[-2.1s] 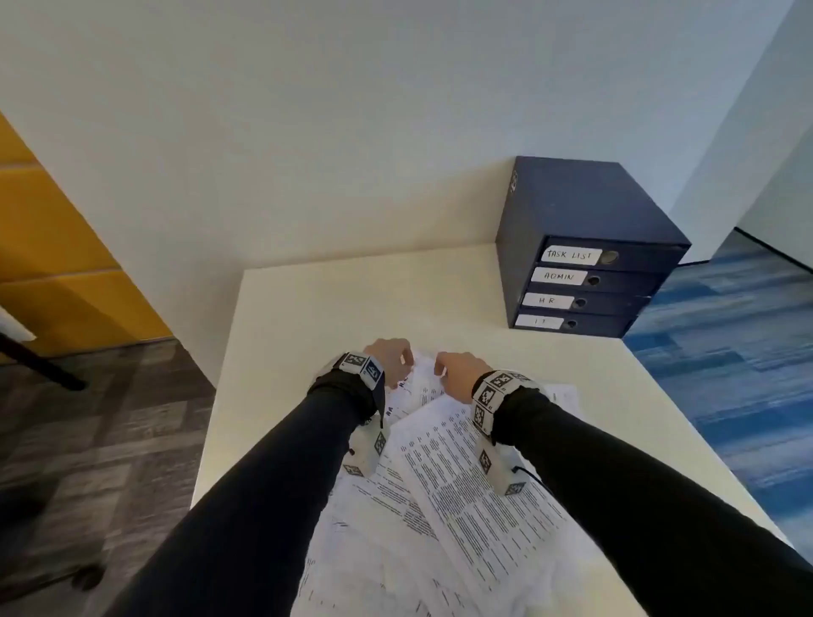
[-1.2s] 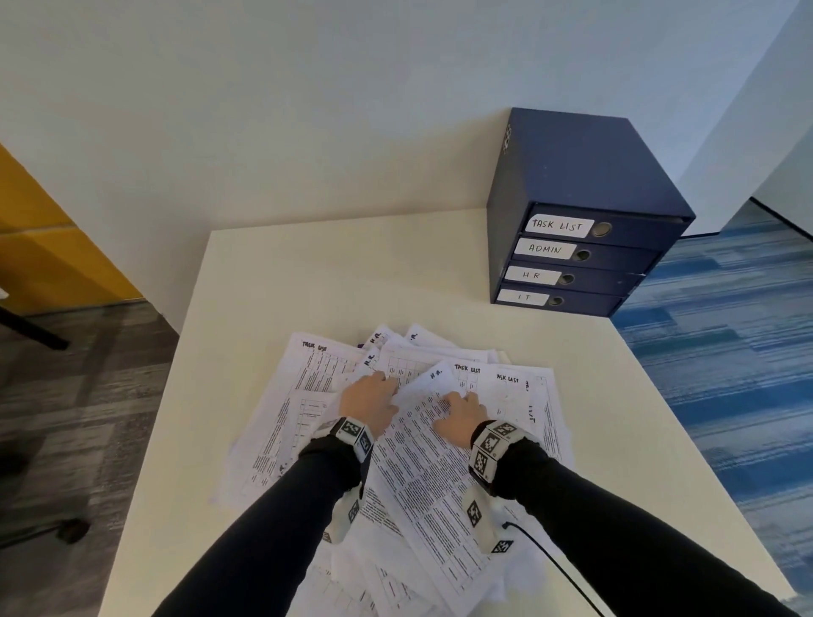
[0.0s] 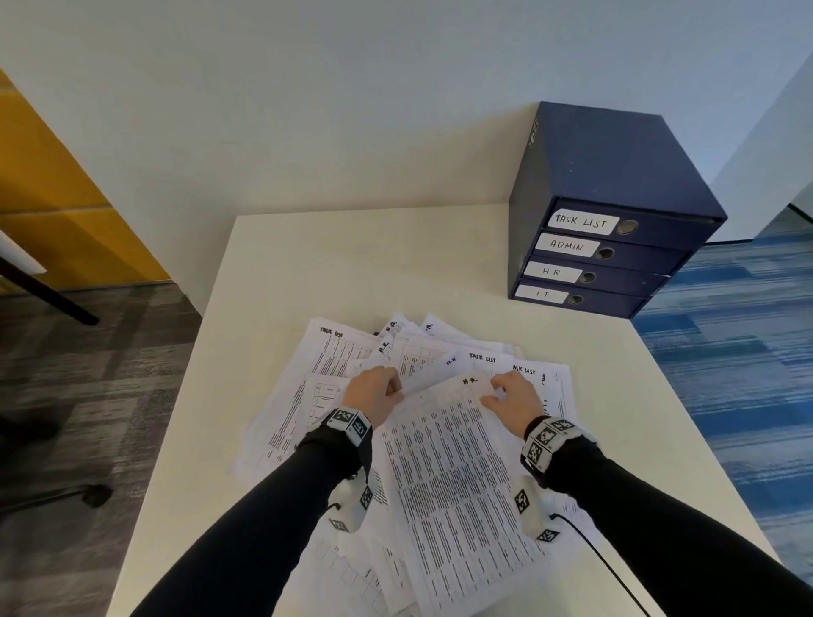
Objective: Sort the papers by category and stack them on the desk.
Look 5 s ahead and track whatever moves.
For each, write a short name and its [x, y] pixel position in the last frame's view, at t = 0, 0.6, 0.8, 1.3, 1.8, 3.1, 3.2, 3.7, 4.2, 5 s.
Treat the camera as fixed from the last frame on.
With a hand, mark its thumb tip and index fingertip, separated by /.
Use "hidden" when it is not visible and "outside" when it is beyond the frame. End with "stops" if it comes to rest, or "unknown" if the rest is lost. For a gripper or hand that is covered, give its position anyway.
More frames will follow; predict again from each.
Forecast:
stack of printed H.R. sheets: [457, 490] [473, 499] [473, 497] [457, 505] [467, 497] [466, 499] [466, 500] [457, 502] [453, 490] [465, 487]
left hand: [399, 390]/[397, 390] [416, 402]/[404, 406] [417, 396]/[405, 403] [407, 393]/[396, 401] [390, 390]/[388, 376] [356, 398]/[352, 380] [358, 401]/[354, 383] [369, 413]/[364, 406] [397, 403]/[379, 398] [362, 391]/[358, 378]
right hand: [482, 395]/[487, 394] [481, 406]/[492, 390] [484, 403]/[489, 387] [476, 405]/[473, 403] [486, 409]/[483, 407] [458, 406]/[447, 402] [455, 410]/[454, 411] [444, 417]/[448, 413] [450, 396]/[463, 370] [473, 418]/[468, 403]

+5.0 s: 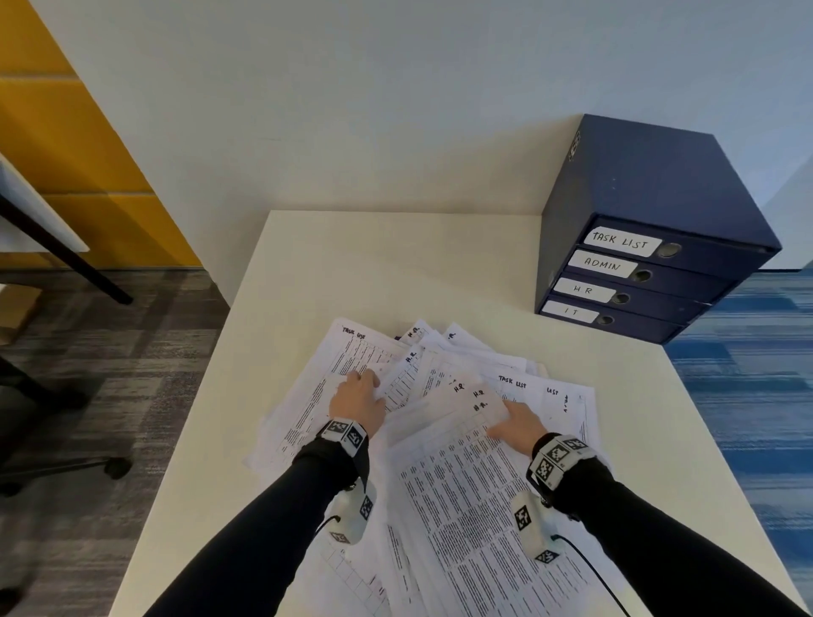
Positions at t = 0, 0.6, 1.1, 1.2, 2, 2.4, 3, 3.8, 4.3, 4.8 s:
stack of printed H.R. sheets: [476, 502] [468, 504] [468, 508] [468, 509] [472, 511] [471, 513] [456, 508] [445, 517] [424, 501] [420, 475]
printed H.R. sheet: hidden hidden hidden hidden [427, 387] [421, 382] [361, 308] [439, 498] [417, 492] [417, 470]
left hand: [380, 395]/[377, 382] [385, 395]/[388, 390] [386, 405]/[390, 377] [385, 406]/[390, 379] [389, 414]/[409, 396] [392, 412]/[403, 403] [301, 270]/[319, 230] [393, 403]/[404, 397] [367, 415]/[366, 387] [383, 391]/[384, 380]
right hand: [490, 433]/[486, 417] [489, 436]/[487, 420] [488, 437]/[486, 420] [488, 437]/[486, 421] [487, 438]/[487, 420] [486, 439]/[488, 421] [484, 436]/[486, 412] [456, 442]/[468, 417] [449, 372]/[456, 368] [464, 383]/[455, 363]

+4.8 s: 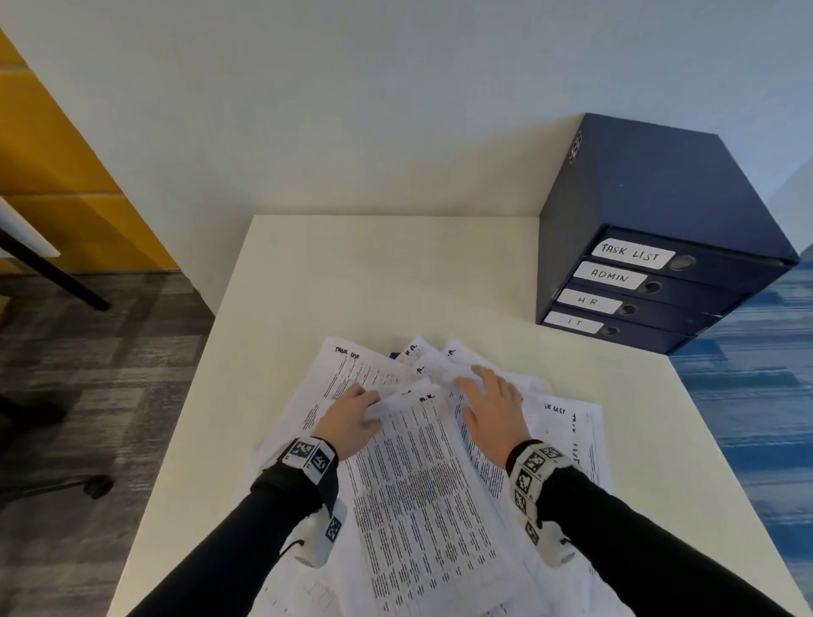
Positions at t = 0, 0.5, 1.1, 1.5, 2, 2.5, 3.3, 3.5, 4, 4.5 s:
stack of printed H.R. sheets: [422, 509] [419, 510] [418, 515] [417, 519] [419, 515] [420, 516] [414, 532] [409, 527] [377, 518] [436, 511]
printed H.R. sheet: [419, 502] [419, 507] [418, 512] [417, 517] [419, 511] [420, 512] [414, 529] [406, 524] hidden hidden
printed H.R. sheet: hidden [424, 376] [424, 376] [424, 376] [433, 376] [424, 386] [428, 356] [457, 299] [464, 530] [439, 514]
left hand: [380, 416]/[380, 404] [402, 414]/[405, 398] [410, 421]/[411, 409] [408, 425]/[404, 416] [405, 417]/[416, 399] [407, 419]/[411, 406] [360, 452]/[362, 438] [348, 444]/[342, 425] [362, 388]/[360, 429] [383, 437]/[383, 401]
right hand: [467, 405]/[456, 384] [470, 372]/[459, 370] [437, 380]/[441, 367] [438, 387]/[438, 373] [454, 367]/[445, 361] [427, 373]/[441, 375] [475, 309]/[477, 308] [550, 232]/[557, 220] [477, 423]/[489, 402] [463, 343]/[454, 341]

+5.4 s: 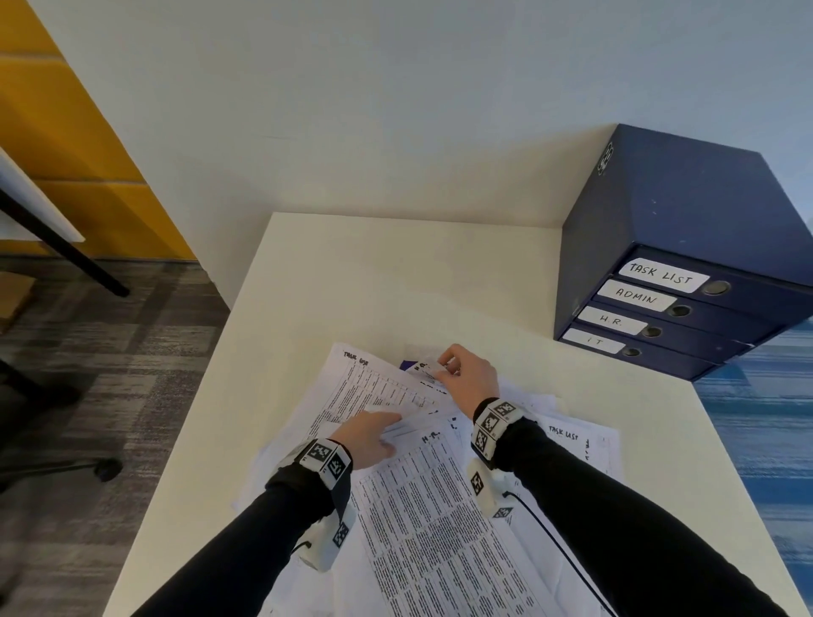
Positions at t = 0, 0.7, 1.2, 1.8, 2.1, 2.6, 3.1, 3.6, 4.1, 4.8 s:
stack of printed H.R. sheets: [434, 528] [433, 532] [438, 534] [442, 548] [439, 542] [425, 568] [424, 562] [431, 579] [425, 587] [416, 583]
printed H.R. sheet: [434, 532] [435, 534] [438, 538] [442, 551] [439, 544] [429, 571] hidden hidden hidden hidden
printed H.R. sheet: [429, 371] [429, 371] [428, 372] [445, 347] [476, 307] [504, 410] [449, 560] [434, 582] [425, 590] [416, 588]
left hand: [391, 442]/[395, 407] [387, 448]/[394, 412] [389, 452]/[394, 416] [383, 461]/[384, 419] [377, 463]/[375, 421] [363, 465]/[376, 452] [399, 458]/[392, 474] [381, 483]/[387, 481] [385, 483]/[394, 485] [405, 474]/[389, 479]
right hand: [438, 369]/[438, 368] [438, 373]/[450, 354] [443, 381]/[442, 371] [485, 309]/[488, 311] [534, 272]/[537, 271] [569, 345]/[569, 337] [476, 460]/[476, 449] [464, 485]/[467, 455] [461, 496]/[459, 482] [438, 492]/[446, 471]

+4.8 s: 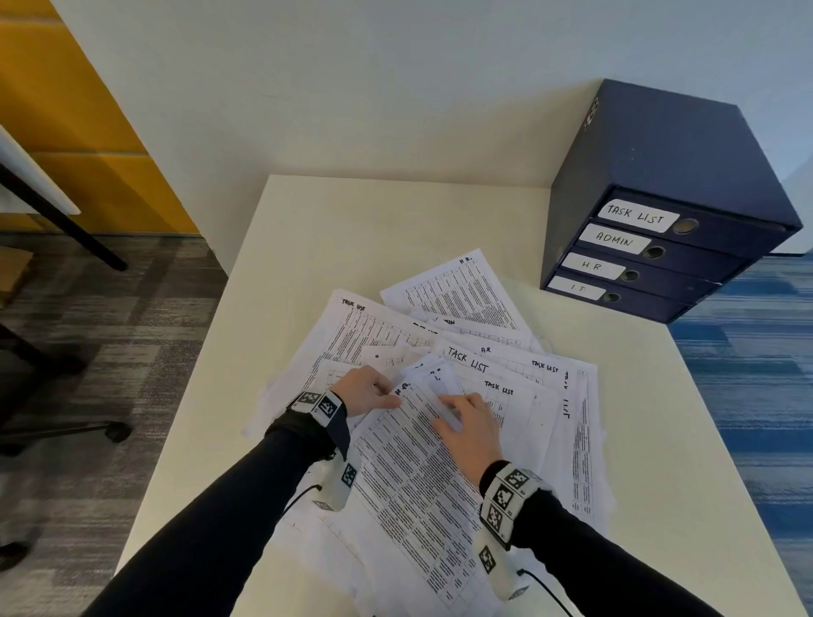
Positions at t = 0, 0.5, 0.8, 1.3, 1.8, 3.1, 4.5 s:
stack of printed H.R. sheets: [413, 490] [413, 491] [418, 488] [417, 462] [420, 437] [424, 452] [430, 442]
printed H.R. sheet: [413, 494] [413, 495] [418, 492] [417, 465] [420, 439] hidden hidden
printed H.R. sheet: [455, 290] [455, 290] [455, 290] [455, 290] [441, 296] [424, 452] [430, 444]
left hand: [401, 400]/[387, 406] [400, 365]/[386, 404] [396, 394]/[386, 401] [390, 397]/[396, 365] [385, 377]/[393, 345] [380, 392]/[373, 355] [378, 391]/[379, 358]
right hand: [432, 414]/[439, 398] [435, 426]/[437, 431] [438, 438]/[443, 426] [461, 348]/[474, 333] [482, 304]/[484, 305] [477, 322]/[479, 311] [462, 322]/[474, 315]

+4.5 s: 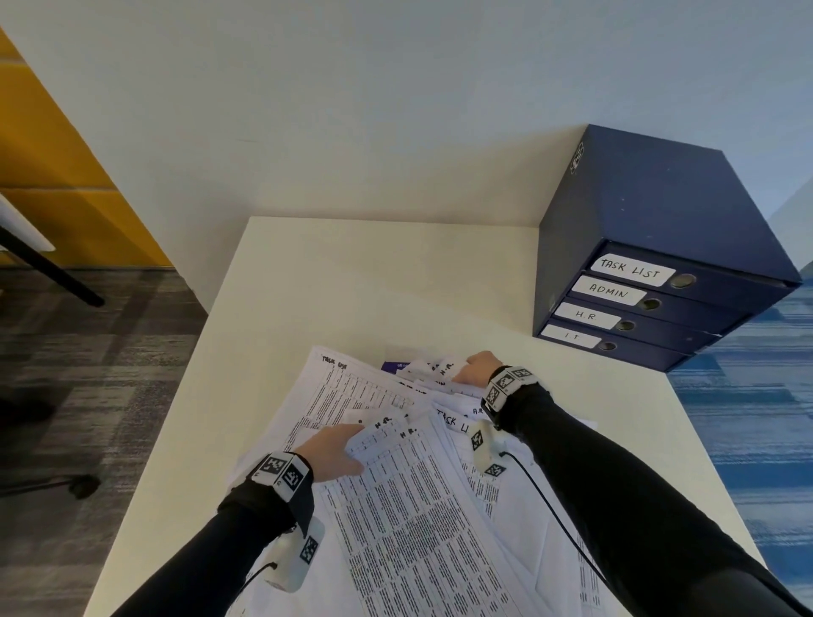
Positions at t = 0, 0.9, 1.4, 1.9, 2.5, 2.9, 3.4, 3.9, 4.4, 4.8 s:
stack of printed H.R. sheets: [419, 522] [414, 544] [411, 538] [408, 544] [350, 537] [355, 513] [347, 545] [345, 551] [327, 500] [375, 393]
printed H.R. sheet: [419, 524] [413, 550] [410, 544] [408, 547] hidden hidden hidden hidden hidden hidden
few printed H.R. sheets: [438, 374] [444, 386] [454, 374] [469, 328] [470, 543] [448, 596] [439, 585] [463, 582] [451, 548] [433, 509]
left hand: [361, 463]/[363, 421] [358, 469]/[372, 424] [355, 462]/[358, 419] [356, 461]/[353, 416] [327, 477]/[329, 435] [334, 460]/[352, 453] [346, 464]/[344, 464] [326, 474]/[331, 466] [277, 435]/[276, 436] [333, 339]/[340, 345]
right hand: [452, 378]/[465, 368] [468, 376]/[478, 388] [480, 344]/[489, 364] [518, 264]/[526, 290] [496, 412]/[506, 398] [465, 474]/[459, 464] [465, 468]/[465, 460] [498, 473]/[488, 459] [494, 446]/[486, 446] [490, 432]/[490, 433]

